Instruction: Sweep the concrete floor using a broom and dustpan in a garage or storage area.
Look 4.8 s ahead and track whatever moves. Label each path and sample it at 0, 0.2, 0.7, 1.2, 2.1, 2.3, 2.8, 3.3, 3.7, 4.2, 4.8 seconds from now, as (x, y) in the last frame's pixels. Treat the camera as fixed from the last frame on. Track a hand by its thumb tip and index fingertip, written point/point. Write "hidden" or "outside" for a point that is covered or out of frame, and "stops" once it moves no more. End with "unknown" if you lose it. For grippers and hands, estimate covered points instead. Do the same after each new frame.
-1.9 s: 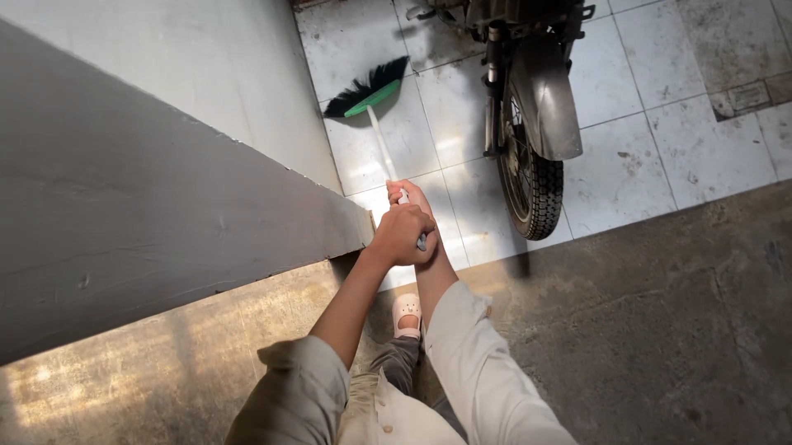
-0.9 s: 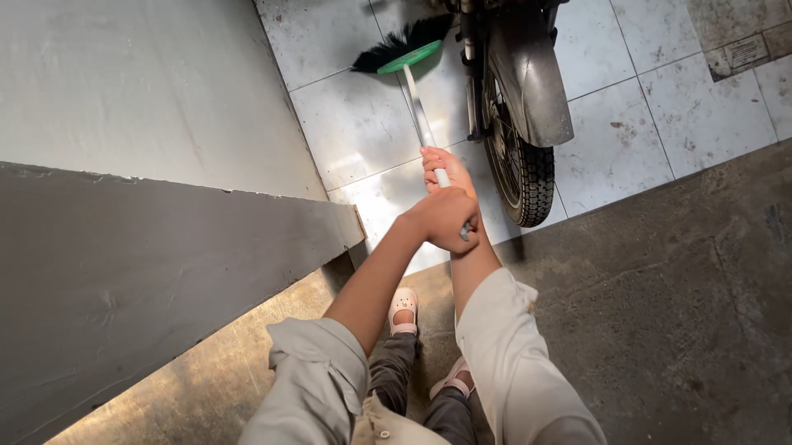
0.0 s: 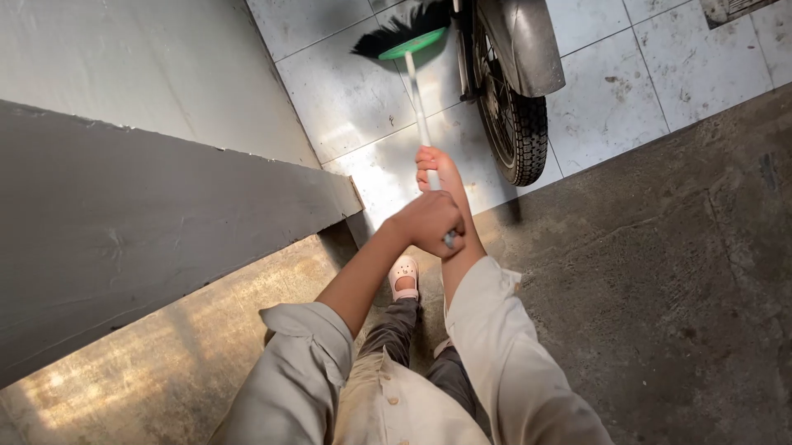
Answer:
green broom with white handle: (417, 99) (430, 163) (358, 125) (433, 191) (512, 269) (532, 298) (506, 281) (647, 368) (591, 355) (727, 337) (715, 139)
left hand: (452, 242)/(449, 240) (489, 307)/(469, 296) (440, 272)/(426, 274) (512, 287)/(491, 302) outside/(551, 430) outside outside/(544, 441) outside outside outside outside
right hand: (414, 148)/(423, 158) (447, 191)/(453, 200) (373, 168)/(386, 179) (449, 213)/(441, 220) (509, 301)/(508, 312) (533, 340)/(534, 360) (492, 289)/(490, 291) (620, 377)/(614, 379) (566, 349)/(561, 351) (669, 328)/(673, 338) (665, 168)/(663, 172)

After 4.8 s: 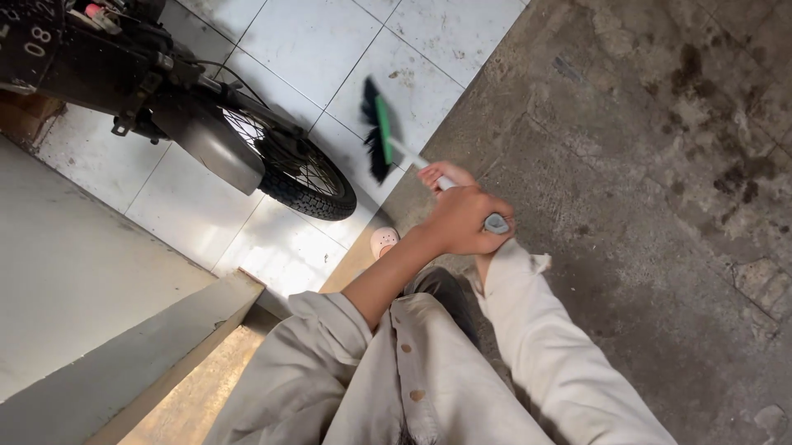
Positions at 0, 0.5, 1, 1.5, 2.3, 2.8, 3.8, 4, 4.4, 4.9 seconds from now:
green broom with white handle: (408, 153) (490, 83) (389, 37) outside outside outside outside outside outside outside
left hand: (505, 235)/(502, 229) (591, 198)/(599, 191) (536, 87)/(531, 83) outside outside outside outside outside outside outside
right hand: (423, 169)/(424, 172) (497, 119)/(495, 121) (411, 79)/(403, 88) (542, 33)/(543, 40) outside outside outside outside outside outside

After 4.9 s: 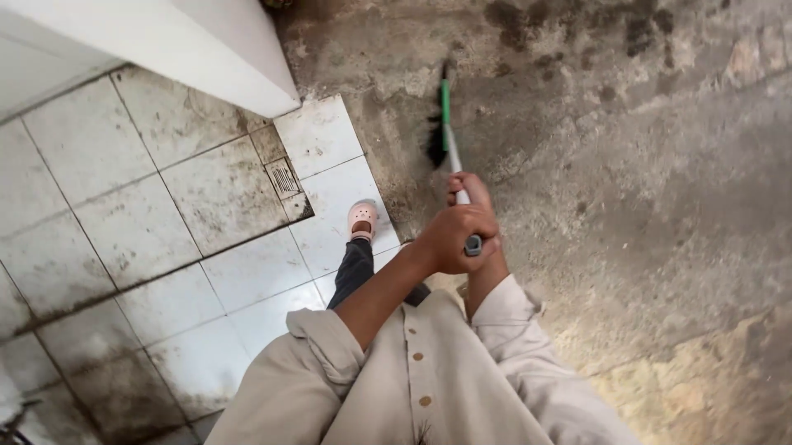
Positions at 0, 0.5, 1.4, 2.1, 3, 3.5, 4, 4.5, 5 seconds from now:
green broom with white handle: (453, 152) (373, 142) (510, 310) (518, 326) (520, 387) (679, 293) (604, 417) (711, 362) (775, 418)
left hand: (492, 243)/(488, 242) (469, 255)/(468, 250) (486, 372)/(473, 355) (548, 341)/(520, 322) (583, 373)/(570, 366) (652, 370)/(640, 356) (666, 413)/(647, 406) (710, 437)/(703, 428) outside
right hand: (451, 171)/(459, 182) (402, 173)/(394, 176) (481, 300)/(475, 309) (506, 276)/(497, 271) (511, 310)/(512, 309) (610, 276)/(607, 278) (575, 358)/(576, 357) (642, 333)/(640, 341) (691, 362)/(690, 374)

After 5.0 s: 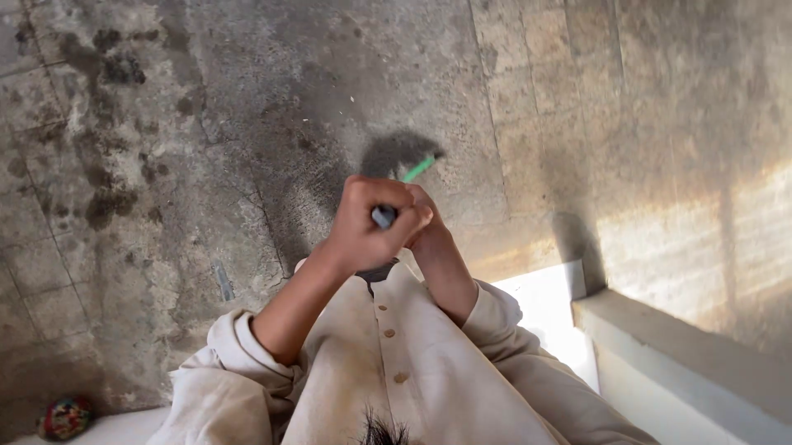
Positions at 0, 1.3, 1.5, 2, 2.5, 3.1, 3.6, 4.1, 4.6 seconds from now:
green broom with white handle: (406, 179) (219, 332) (239, 267) (302, 156) (223, 268) (371, 86) (248, 283) (210, 322) (174, 274)
left hand: (420, 209)/(401, 226) (319, 255)/(310, 261) (328, 257)/(328, 261) (352, 229)/(347, 237) (342, 224)/(333, 239) (401, 159)/(396, 170) (344, 262)/(345, 274) (255, 308)/(260, 309) (183, 383)/(189, 396)
right hand: (389, 184)/(398, 193) (288, 275)/(273, 263) (288, 259)/(271, 252) (331, 170)/(336, 171) (288, 233)/(286, 239) (387, 118)/(391, 119) (288, 267)/(289, 275) (258, 288)/(252, 298) (229, 242)/(233, 243)

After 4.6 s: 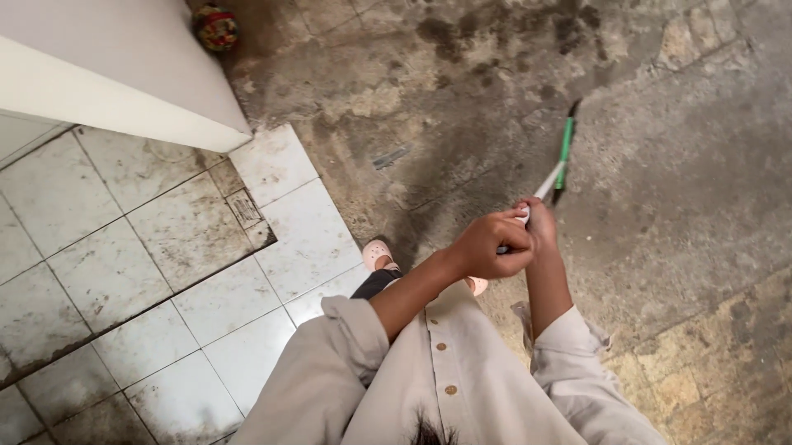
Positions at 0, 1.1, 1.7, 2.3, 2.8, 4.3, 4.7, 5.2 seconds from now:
green broom with white handle: (547, 185) (503, 31) outside outside outside outside outside outside
left hand: (521, 253)/(503, 258) (507, 87)/(493, 92) outside outside outside outside outside outside
right hand: (524, 196)/(526, 201) (490, 83)/(491, 84) outside outside outside outside outside outside

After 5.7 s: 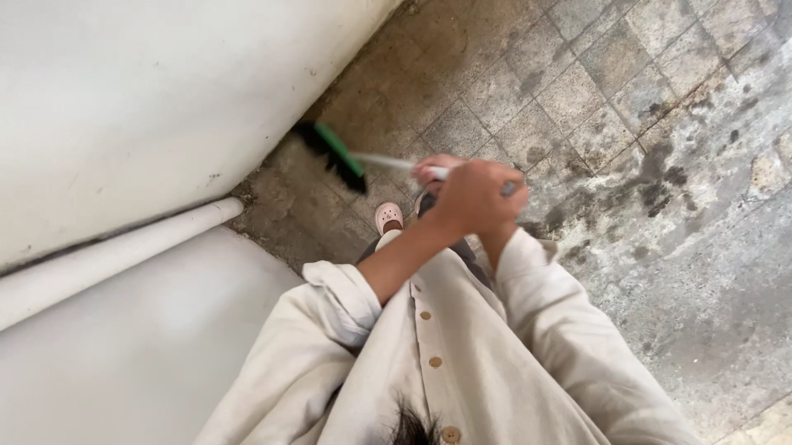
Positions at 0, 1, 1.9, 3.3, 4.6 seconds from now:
green broom with white handle: (387, 162) (403, 181) (582, 47) (663, 18) outside
left hand: (520, 186)/(509, 195) (552, 136)/(538, 142) (777, 174)/(735, 192) (781, 167)/(739, 165) (772, 18)/(738, 20)
right hand: (413, 179)/(411, 187) (416, 174)/(417, 185) (598, 107)/(573, 112) (637, 97)/(623, 91) (579, 5)/(556, 4)

